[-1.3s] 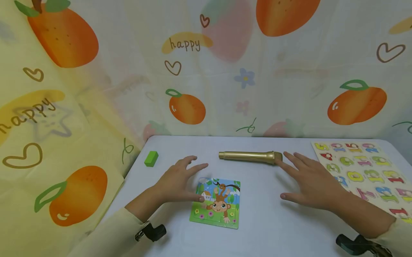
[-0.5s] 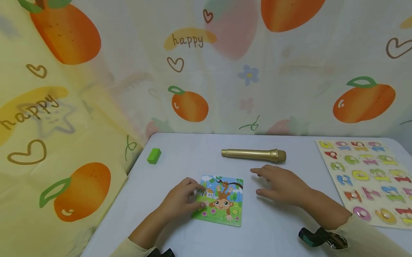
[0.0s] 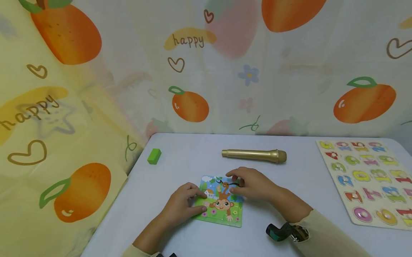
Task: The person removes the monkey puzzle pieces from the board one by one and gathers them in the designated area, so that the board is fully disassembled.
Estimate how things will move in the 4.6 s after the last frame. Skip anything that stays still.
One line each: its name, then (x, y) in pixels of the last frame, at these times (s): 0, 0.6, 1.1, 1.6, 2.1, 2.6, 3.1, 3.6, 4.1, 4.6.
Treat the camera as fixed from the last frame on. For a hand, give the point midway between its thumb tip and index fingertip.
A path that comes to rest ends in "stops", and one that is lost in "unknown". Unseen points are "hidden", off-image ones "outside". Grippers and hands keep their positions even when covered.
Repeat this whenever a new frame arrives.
puzzle piece with cloud and tree: (209, 183) (209, 183) (209, 183) (209, 183) (209, 183) (209, 183) (209, 183) (209, 183) (222, 180) (237, 179)
right hand: (225, 182) (207, 181) (207, 181) (207, 181) (208, 181) (206, 181) (204, 179) (205, 177) (217, 174) (231, 173)

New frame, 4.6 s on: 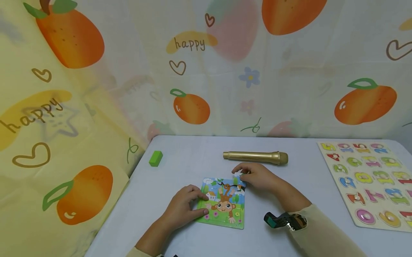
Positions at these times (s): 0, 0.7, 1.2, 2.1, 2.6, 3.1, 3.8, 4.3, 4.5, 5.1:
puzzle piece with cloud and tree: (239, 181) (255, 184) (253, 185) (254, 188) (254, 188) (254, 188) hidden hidden hidden hidden
right hand: (232, 174) (246, 178) (246, 179) (247, 175) (236, 172) (223, 176) (211, 182) (211, 187) (213, 187) (216, 188)

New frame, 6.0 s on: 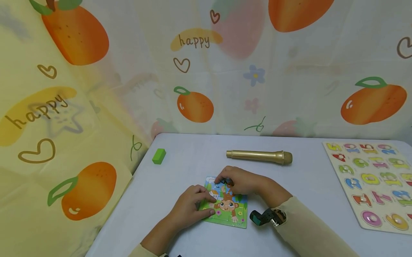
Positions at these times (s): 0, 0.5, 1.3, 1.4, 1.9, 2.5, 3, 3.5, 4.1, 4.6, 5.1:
puzzle piece with monkey tail: (223, 186) (223, 186) (223, 184) (223, 184) (223, 184) (227, 180) (242, 183) (259, 183) (274, 186) stops
right hand: (220, 187) (221, 188) (219, 182) (218, 184) (216, 183) (219, 180) (235, 180) (252, 182) (267, 185) stops

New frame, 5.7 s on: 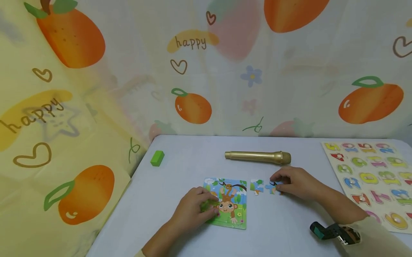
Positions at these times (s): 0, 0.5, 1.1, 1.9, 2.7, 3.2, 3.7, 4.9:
left hand: (214, 206) (227, 206) stops
right hand: (268, 184) (264, 181) (247, 180) (227, 186) (229, 192) (230, 192) (229, 192) (229, 184)

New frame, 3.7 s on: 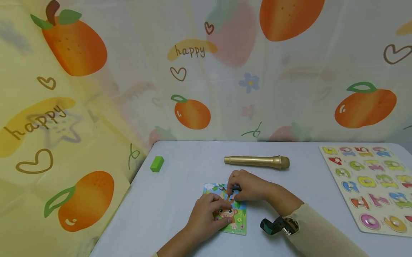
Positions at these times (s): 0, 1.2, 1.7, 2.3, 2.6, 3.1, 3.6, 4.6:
puzzle piece with dark branch: (236, 191) (235, 189) (246, 188) (266, 186) (276, 187) (296, 191) (298, 195) (299, 195)
right hand: (228, 196) (229, 188) (239, 186) (258, 185) (268, 186) (285, 189) (287, 190) (286, 185)

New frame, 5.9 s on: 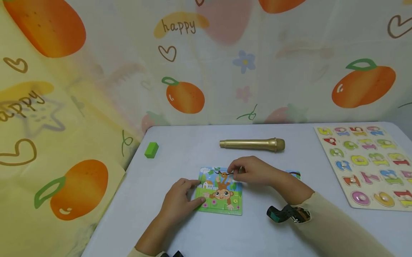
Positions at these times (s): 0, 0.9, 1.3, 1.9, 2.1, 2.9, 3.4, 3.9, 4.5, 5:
puzzle piece with white house: (206, 188) (206, 188) (206, 188) (206, 188) (206, 188) (207, 187) (206, 186) (207, 185) (219, 185) (237, 189)
right hand: (228, 175) (205, 184) (207, 185) (208, 186) (207, 186) (209, 185) (202, 183) (202, 182) (213, 181) (233, 185)

